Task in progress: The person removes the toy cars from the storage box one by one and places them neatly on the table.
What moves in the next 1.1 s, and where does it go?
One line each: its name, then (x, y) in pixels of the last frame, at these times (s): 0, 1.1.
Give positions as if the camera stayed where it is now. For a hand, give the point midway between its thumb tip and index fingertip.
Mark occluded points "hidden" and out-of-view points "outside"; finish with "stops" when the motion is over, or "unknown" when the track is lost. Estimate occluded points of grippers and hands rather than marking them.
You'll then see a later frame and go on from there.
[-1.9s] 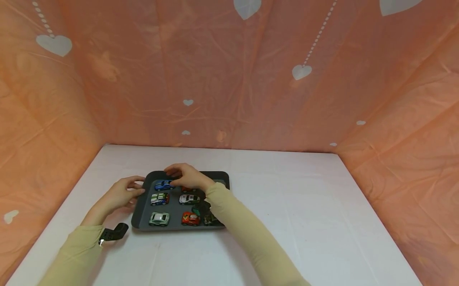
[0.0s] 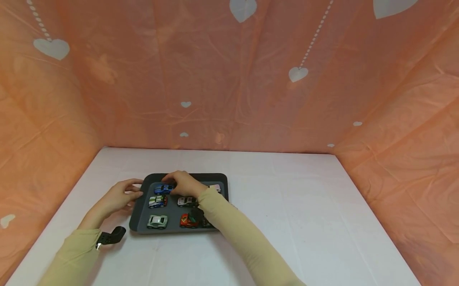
blue toy car: (164, 189) (185, 180)
right hand: (163, 188) (186, 179)

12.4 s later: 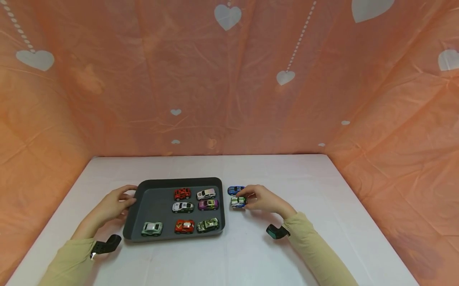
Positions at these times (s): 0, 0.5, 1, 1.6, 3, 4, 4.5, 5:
right hand: (238, 203) (239, 208) (239, 207) (239, 206) (189, 194) (152, 212) (147, 217) (147, 223)

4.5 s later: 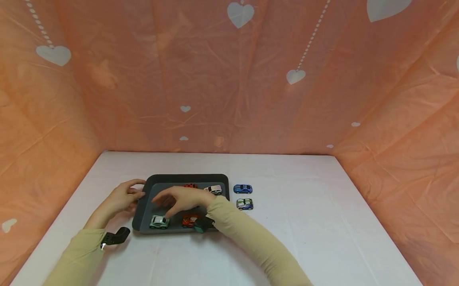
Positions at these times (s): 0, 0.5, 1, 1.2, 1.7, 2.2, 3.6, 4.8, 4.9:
pale mint toy car: (160, 222) (160, 222) (160, 221) (160, 221) (159, 222) (159, 221) (162, 221) (195, 208) (203, 208)
right hand: (155, 210) (155, 217) (153, 221) (154, 221) (153, 222) (154, 221) (158, 220) (192, 209) (199, 208)

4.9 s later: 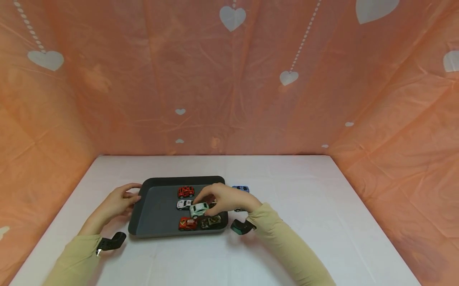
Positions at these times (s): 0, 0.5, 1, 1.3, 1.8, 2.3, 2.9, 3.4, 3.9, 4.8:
pale mint toy car: (199, 210) (233, 207) (247, 216) (248, 219) (246, 221) stops
right hand: (196, 210) (231, 208) (246, 215) (246, 218) (244, 222) (243, 222) (243, 221) (242, 215) (230, 201) (205, 180)

